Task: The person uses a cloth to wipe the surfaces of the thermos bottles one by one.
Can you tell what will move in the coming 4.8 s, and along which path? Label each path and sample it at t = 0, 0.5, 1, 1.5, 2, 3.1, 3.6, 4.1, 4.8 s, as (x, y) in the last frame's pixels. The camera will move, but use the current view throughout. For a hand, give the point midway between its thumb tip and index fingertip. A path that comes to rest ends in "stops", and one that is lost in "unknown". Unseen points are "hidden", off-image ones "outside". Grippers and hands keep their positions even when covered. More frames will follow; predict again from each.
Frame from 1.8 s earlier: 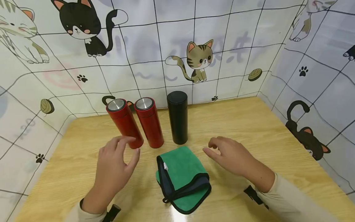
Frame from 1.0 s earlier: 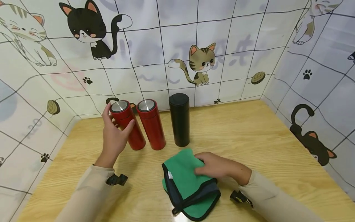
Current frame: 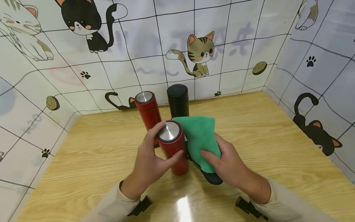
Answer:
green cloth with dark trim: (201, 144) (198, 147) (197, 151) (198, 151) (200, 143) (198, 148) stops
right hand: (201, 143) (195, 149) (194, 148) (194, 153) (199, 145) (195, 150) (197, 148) stops

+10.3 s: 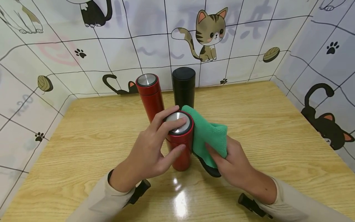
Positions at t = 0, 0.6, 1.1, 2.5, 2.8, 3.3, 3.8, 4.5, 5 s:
green cloth with dark trim: (209, 139) (208, 140) (209, 140) (208, 139) (205, 146) (206, 144) (208, 138) (208, 142) (211, 140)

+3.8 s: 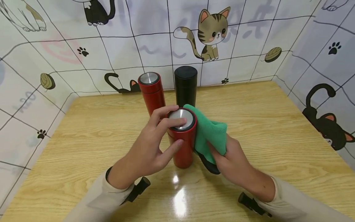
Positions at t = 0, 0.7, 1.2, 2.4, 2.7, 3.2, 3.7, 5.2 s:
red thermos with silver top: (183, 137) (183, 139) (185, 138) (165, 137) (165, 136) (178, 136) (178, 144) (114, 118)
green cloth with dark trim: (210, 137) (209, 141) (212, 138) (205, 132) (205, 131) (215, 139) (206, 159) (199, 153)
left hand: (186, 131) (188, 131) (191, 131) (184, 132) (183, 131) (187, 132) (186, 134) (118, 108)
right hand: (207, 134) (204, 137) (207, 134) (209, 136) (210, 133) (210, 132) (195, 148) (202, 139)

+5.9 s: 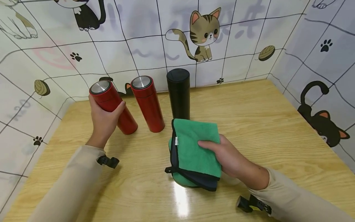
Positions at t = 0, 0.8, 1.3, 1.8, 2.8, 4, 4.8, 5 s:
red thermos with silver top: (149, 104) (149, 104) (147, 106) (165, 133) (175, 139) stops
green cloth with dark trim: (195, 153) (195, 150) (199, 144) (202, 139) (207, 135) (205, 139) stops
left hand: (115, 95) (139, 98) (145, 95) (166, 125) (180, 132) (185, 132) stops
right hand: (197, 139) (198, 138) (201, 131) (203, 129) (205, 134) (201, 134) stops

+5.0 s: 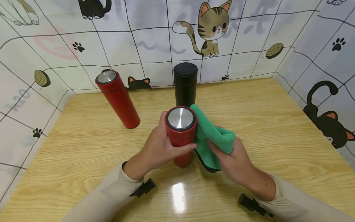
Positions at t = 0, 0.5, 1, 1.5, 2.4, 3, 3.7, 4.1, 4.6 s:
left hand: (190, 129) (189, 129) (190, 127) (180, 121) (187, 126) (188, 127) (187, 126) (187, 126) (180, 123)

